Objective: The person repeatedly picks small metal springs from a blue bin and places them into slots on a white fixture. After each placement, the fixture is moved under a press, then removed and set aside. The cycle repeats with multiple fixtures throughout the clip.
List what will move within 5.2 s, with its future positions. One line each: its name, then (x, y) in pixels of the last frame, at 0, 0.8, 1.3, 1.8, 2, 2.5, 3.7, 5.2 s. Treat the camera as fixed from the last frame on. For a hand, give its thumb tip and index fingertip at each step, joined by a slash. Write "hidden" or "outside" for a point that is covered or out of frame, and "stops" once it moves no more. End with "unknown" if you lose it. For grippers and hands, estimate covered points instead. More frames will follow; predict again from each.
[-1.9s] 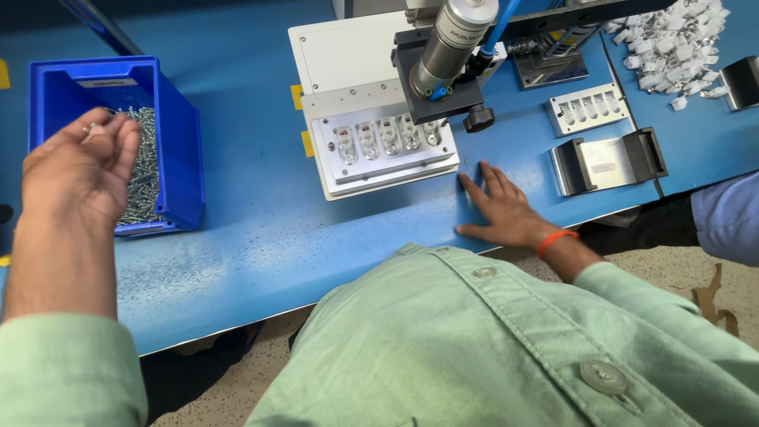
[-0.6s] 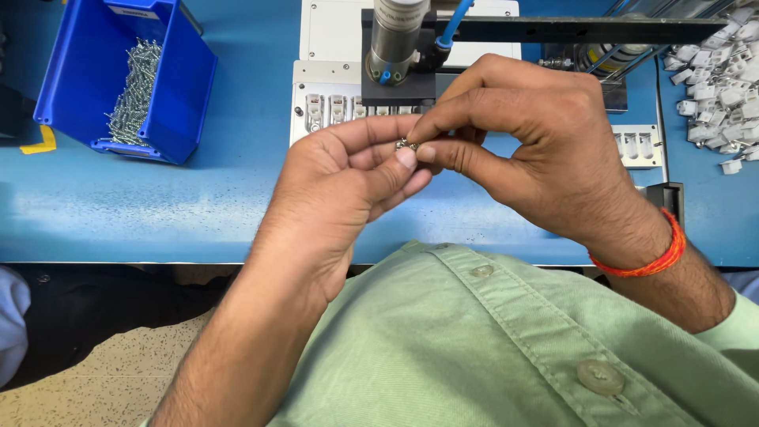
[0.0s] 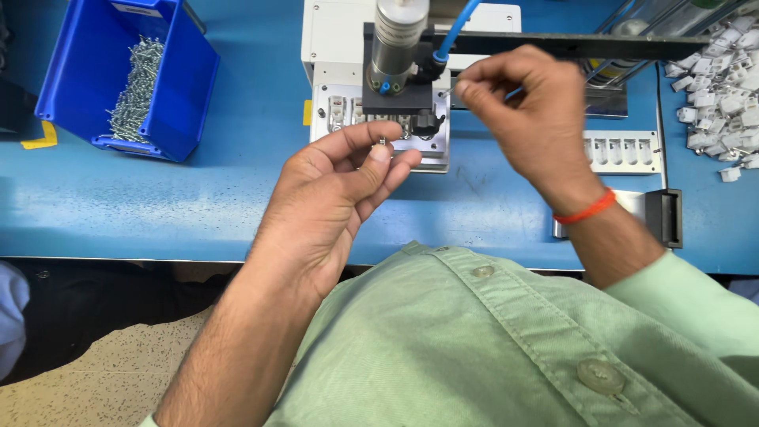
bunch of small metal springs: (383, 142) (414, 139) (372, 112) (361, 131) (376, 126) (417, 127) hidden hidden
left hand: (389, 150)/(402, 135) (415, 153)/(415, 126) (372, 120)/(378, 101) (366, 143)/(375, 120) (379, 140)/(383, 115) (420, 136)/(413, 118) (370, 140)/(363, 116) (148, 82)/(143, 83)
right hand: (460, 81)/(462, 75) (442, 146)/(437, 126) (485, 80)/(485, 74) (460, 106)/(458, 93) (462, 84)/(473, 71) (430, 135)/(429, 118) (472, 91)/(478, 75) (386, 92)/(388, 76)

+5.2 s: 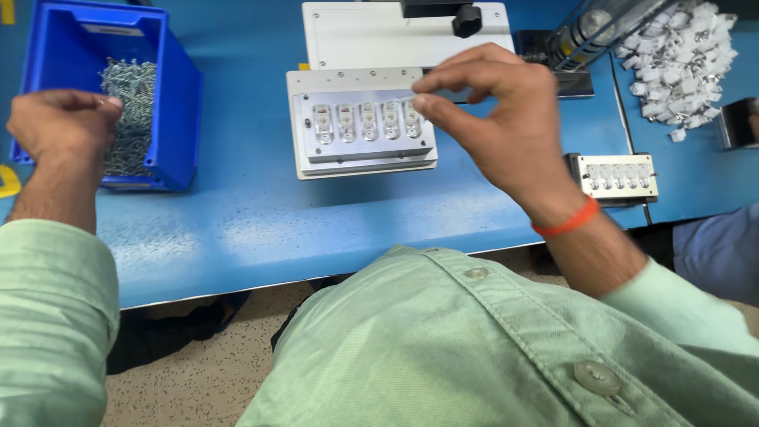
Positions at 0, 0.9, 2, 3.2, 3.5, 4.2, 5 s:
five-slot metal fixture with white parts: (368, 123) (368, 123) (368, 123) (366, 124) (227, 100) (76, 103) hidden
five-slot metal fixture with white parts: (617, 178) (617, 178) (617, 178) (617, 178) (617, 178) (617, 178) (554, 141)
bunch of small metal springs: hidden (235, 110) (319, 131) hidden hidden hidden hidden
left hand: (116, 105)/(111, 107) (216, 96)/(235, 91) (313, 123)/(328, 119) (188, 118)/(177, 110) (245, 149)/(252, 128) (61, 105)/(79, 100) (281, 164)/(259, 157)
right hand: (419, 104)/(420, 88) (315, 115)/(310, 84) (350, 88)/(346, 101) (382, 166)/(359, 83) (268, 165)/(243, 61) (468, 214)/(458, 175) (556, 188)/(554, 108)

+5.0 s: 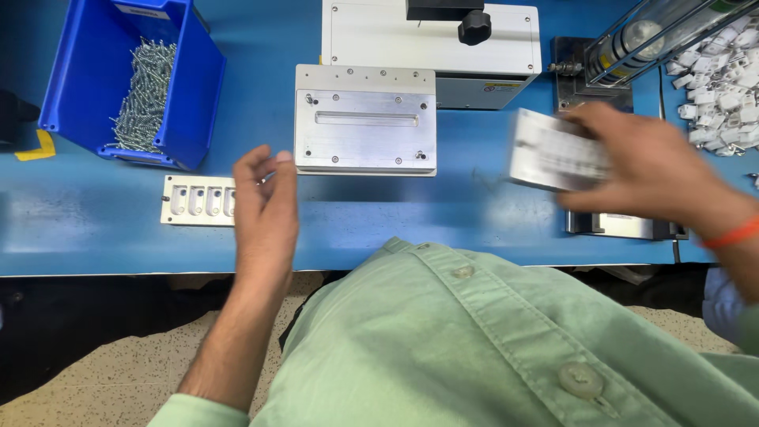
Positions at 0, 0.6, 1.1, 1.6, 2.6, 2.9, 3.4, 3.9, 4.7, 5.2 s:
five-slot metal fixture with white parts: (569, 155) (358, 129) (382, 109) stops
empty five-slot metal fixture: (210, 200) (210, 200) (210, 200) (208, 208) (494, 157) (513, 144) (552, 142) (615, 135) stops
left hand: (285, 157)/(268, 149) (307, 141)/(307, 145) (299, 165)/(293, 166) (195, 220)/(142, 219) (347, 226)/(333, 206) (273, 222)/(261, 200) (199, 150)/(186, 135) (158, 105)/(148, 83) (172, 123)/(167, 110) (175, 123)/(174, 114)
right hand: (568, 204)/(573, 121) (375, 170)/(354, 89) (515, 13)/(515, 5) outside (508, 182)/(465, 143) (568, 167)/(550, 119) (515, 175)/(507, 141) (471, 218)/(478, 168) (450, 244)/(462, 182) (450, 244)/(463, 181)

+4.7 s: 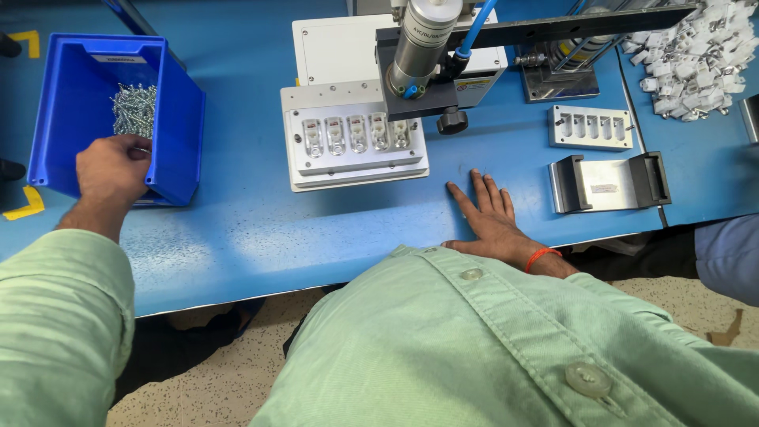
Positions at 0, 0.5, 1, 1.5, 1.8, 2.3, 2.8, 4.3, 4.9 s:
bunch of small metal springs: hidden hidden (107, 135) (115, 138) (119, 139) (127, 142) (123, 144) (421, 168) (441, 173)
left hand: (156, 160)/(150, 148) (159, 160)/(157, 152) (98, 123)/(99, 120) (142, 179)/(136, 176) (143, 166)/(132, 170) (115, 135)/(115, 136) (112, 122)/(121, 124) (427, 169)/(434, 173) (449, 182)/(474, 164)

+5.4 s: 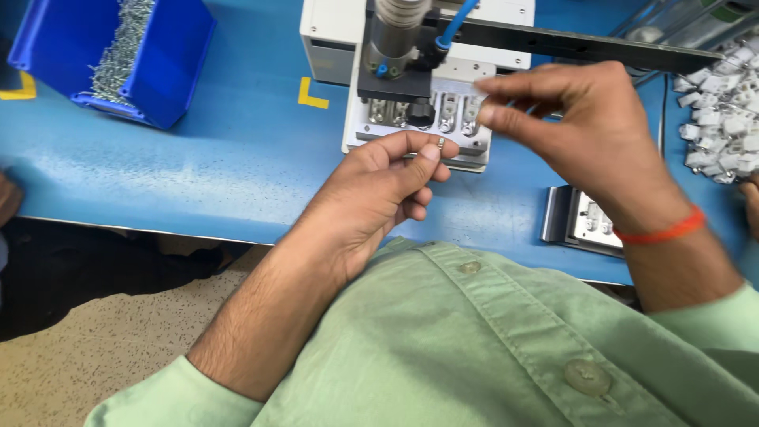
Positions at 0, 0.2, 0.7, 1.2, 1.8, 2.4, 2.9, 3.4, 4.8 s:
bunch of small metal springs: (440, 144) (461, 148) (399, 189) (394, 163) (393, 149) (295, 90) (294, 93) hidden hidden
left hand: (436, 153)/(453, 156) (454, 149)/(464, 162) (407, 190)/(429, 166) (402, 174)/(403, 142) (385, 139)/(369, 112) (295, 98)/(295, 69) (278, 91)/(267, 73) (282, 68)/(272, 39) (80, 8)/outside
right hand: (481, 124)/(478, 93) (475, 157)/(466, 134) (450, 97)/(448, 88) (435, 141)/(434, 115) (413, 146)/(416, 132) (361, 60)/(366, 57) (337, 81)/(337, 61) (323, 63)/(327, 55) (282, 60)/(291, 49)

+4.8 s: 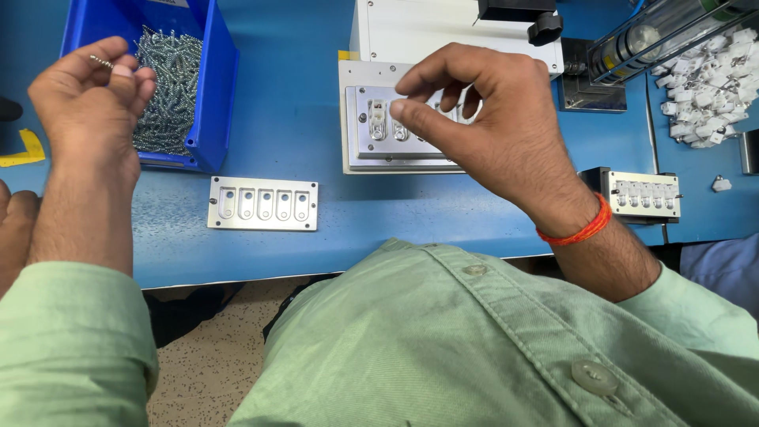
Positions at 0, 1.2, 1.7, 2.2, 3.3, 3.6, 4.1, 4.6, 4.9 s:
five-slot metal fixture with white parts: (415, 123) (415, 123) (415, 123) (413, 121) (114, 80) (107, 78) (61, 76) hidden hidden
five-slot metal fixture with white parts: (643, 196) (643, 196) (643, 196) (643, 196) (643, 196) (643, 196) (589, 148) (410, 114) (405, 121)
left hand: (130, 53)/(128, 33) (157, 96)/(137, 78) (234, 131)/(233, 112) (349, 171)/(349, 161) (100, 87)/(112, 81) (86, 82)/(115, 87) (308, 144)/(281, 135) (340, 119)/(345, 127) (339, 127)/(336, 136)
right hand: (397, 107)/(403, 95) (387, 112)/(389, 105) (394, 112)/(395, 103) (420, 169)/(407, 82) (553, 193)/(559, 149) (633, 232)/(634, 161) (591, 195)/(597, 118) (424, 159)/(412, 78) (445, 176)/(445, 85)

